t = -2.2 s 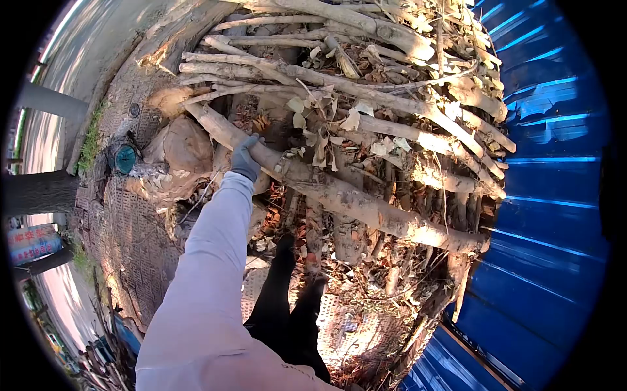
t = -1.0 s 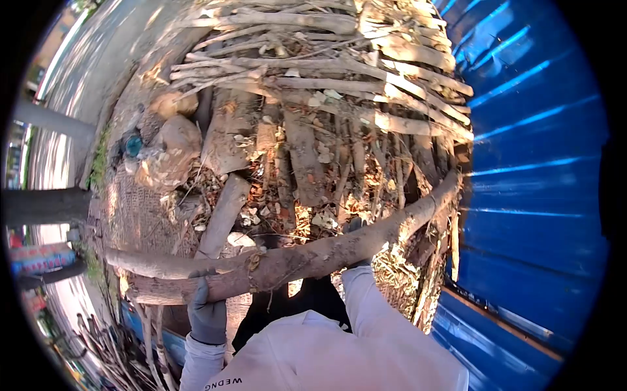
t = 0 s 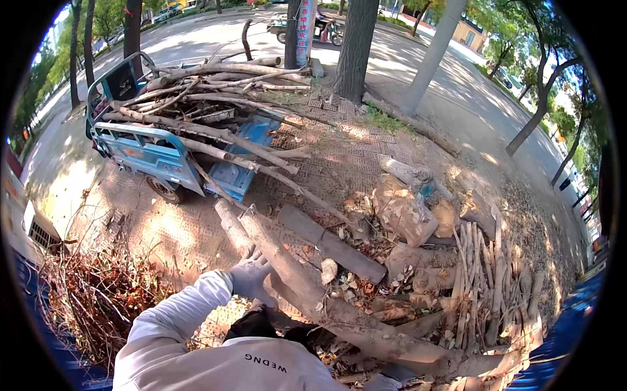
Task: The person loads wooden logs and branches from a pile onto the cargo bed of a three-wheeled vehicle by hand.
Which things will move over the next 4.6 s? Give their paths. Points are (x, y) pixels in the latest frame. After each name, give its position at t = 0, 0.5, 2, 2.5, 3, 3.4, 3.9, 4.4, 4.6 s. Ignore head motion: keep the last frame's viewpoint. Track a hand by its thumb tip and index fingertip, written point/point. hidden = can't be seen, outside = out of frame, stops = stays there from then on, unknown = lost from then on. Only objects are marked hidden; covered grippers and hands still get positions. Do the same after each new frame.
large forked log: (353, 326) (281, 299) (135, 180) (140, 183) (142, 181) (146, 184) (155, 120) (172, 100) (171, 102)
left hand: (275, 301)/(284, 256) (162, 286)/(147, 269) (151, 260)/(146, 266) (149, 240)/(145, 248) (153, 232)/(148, 237) (155, 224)/(149, 229) (178, 140)/(181, 149) (196, 117)/(199, 120) (195, 126)/(198, 130)
right hand: (407, 321)/(393, 303) (372, 269)/(346, 252) (134, 146)/(130, 158) (209, 272)/(211, 263) (235, 281)/(238, 291) (228, 284)/(222, 294) (269, 193)/(272, 193) (281, 133)/(285, 130) (279, 138)/(283, 136)

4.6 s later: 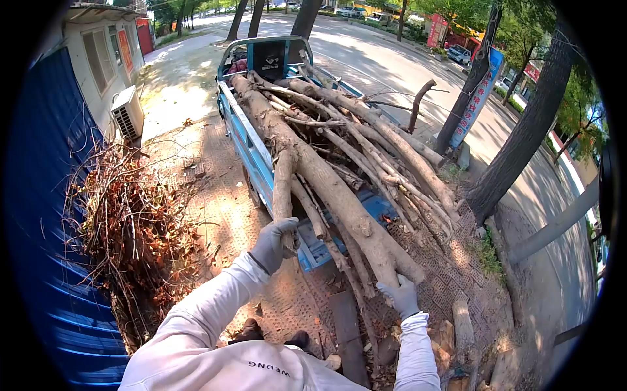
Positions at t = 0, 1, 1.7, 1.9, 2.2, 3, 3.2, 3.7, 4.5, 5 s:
large forked log: (292, 147) (288, 158) (339, 213) stops
left hand: (294, 221)/(297, 225) (312, 251)/(306, 252) (336, 286)/(340, 285) (362, 321)/(368, 317) outside outside outside outside outside outside
right hand: (380, 285)/(386, 278) (367, 259)/(372, 257) outside outside outside outside outside outside outside outside

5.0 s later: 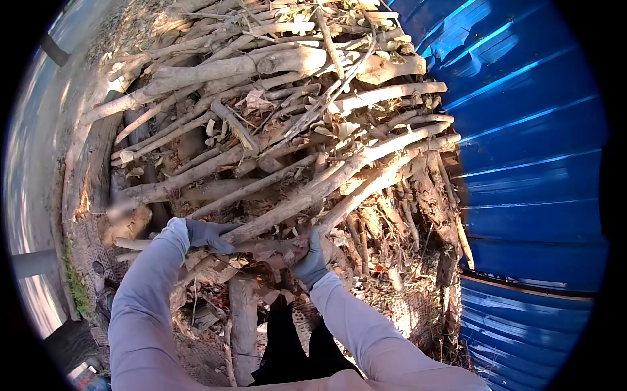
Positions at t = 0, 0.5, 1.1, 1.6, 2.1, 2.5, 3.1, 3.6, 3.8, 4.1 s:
bunch of crooked branches: (294, 210) (325, 243) (392, 297) (432, 358) outside outside outside outside outside outside
left hand: (232, 255)/(240, 229) (261, 313)/(255, 263) outside/(344, 386) outside outside outside outside outside outside outside
right hand: (317, 228)/(295, 222) (355, 261)/(326, 248) (433, 286)/(404, 279) (464, 345)/(437, 346) (451, 373)/(430, 383) outside outside outside outside unknown

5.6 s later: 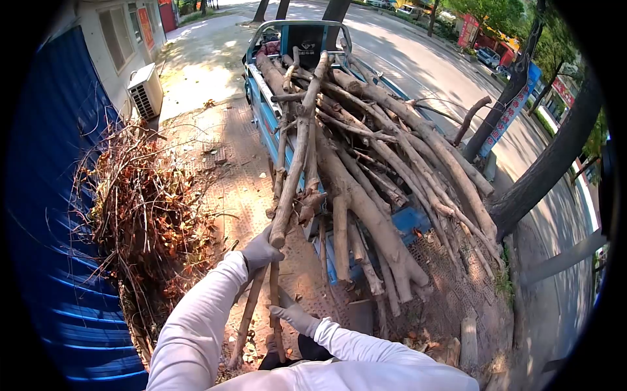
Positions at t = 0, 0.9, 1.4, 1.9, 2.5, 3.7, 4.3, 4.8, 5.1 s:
bunch of crooked branches: (294, 176) (378, 171) (392, 147) (396, 159) stops
left hand: (283, 257)/(280, 226) (395, 230)/(386, 204) (425, 171)/(421, 161) (319, 313)/(326, 302) outside outside outside outside outside
right hand: (271, 302)/(278, 284) (403, 326)/(417, 306) (463, 277)/(469, 261) outside outside outside outside outside outside

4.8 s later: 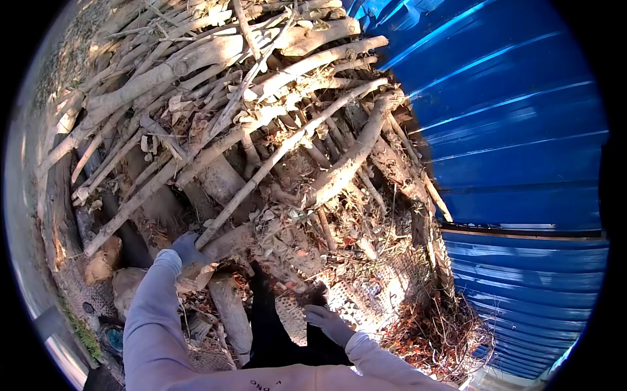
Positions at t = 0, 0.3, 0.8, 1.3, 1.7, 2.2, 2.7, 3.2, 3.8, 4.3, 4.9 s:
thick long log: (284, 210) (282, 219) (318, 256) (381, 279) (375, 295) (373, 352) outside outside outside outside outside
thin long branch: (269, 163) (262, 180) (291, 221) (325, 245) (328, 272) (336, 317) (360, 389) outside outside outside outside
left hand: (207, 261)/(200, 236) (210, 273)/(204, 254) (273, 329)/(260, 301) (330, 352)/(315, 329) outside/(366, 382) outside outside outside outside outside outside
right hand: (311, 318)/(306, 310) (309, 305)/(303, 302) (303, 263)/(301, 261) (376, 261)/(363, 260) (365, 281)/(344, 288) (370, 347)/(352, 358) outside outside outside outside outside

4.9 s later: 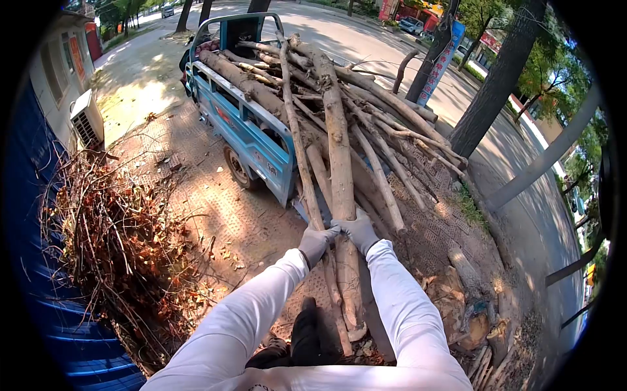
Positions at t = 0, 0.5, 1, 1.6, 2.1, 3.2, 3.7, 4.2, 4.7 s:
thick long log: (340, 166) (383, 116) (379, 85) (371, 52) (367, 54) (434, 109) (434, 109) hidden hidden
thin long branch: (302, 166) (343, 140) (338, 124) (343, 136) (349, 129) (349, 129) (349, 129) hidden hidden
left hand: (337, 227)/(334, 221) (403, 166)/(401, 168) (372, 104)/(367, 116) (371, 106)/(372, 111) (389, 48)/(390, 57) (422, 220)/(433, 211) (400, 336)/(415, 332) (449, 344)/(456, 342) (463, 361)/(464, 357)
right hand: (334, 222)/(344, 212) (401, 174)/(411, 156) (392, 116)/(401, 101) (379, 90)/(389, 91) (427, 75)/(430, 65) (317, 378)/(313, 381) (256, 385)/(253, 383) outside outside

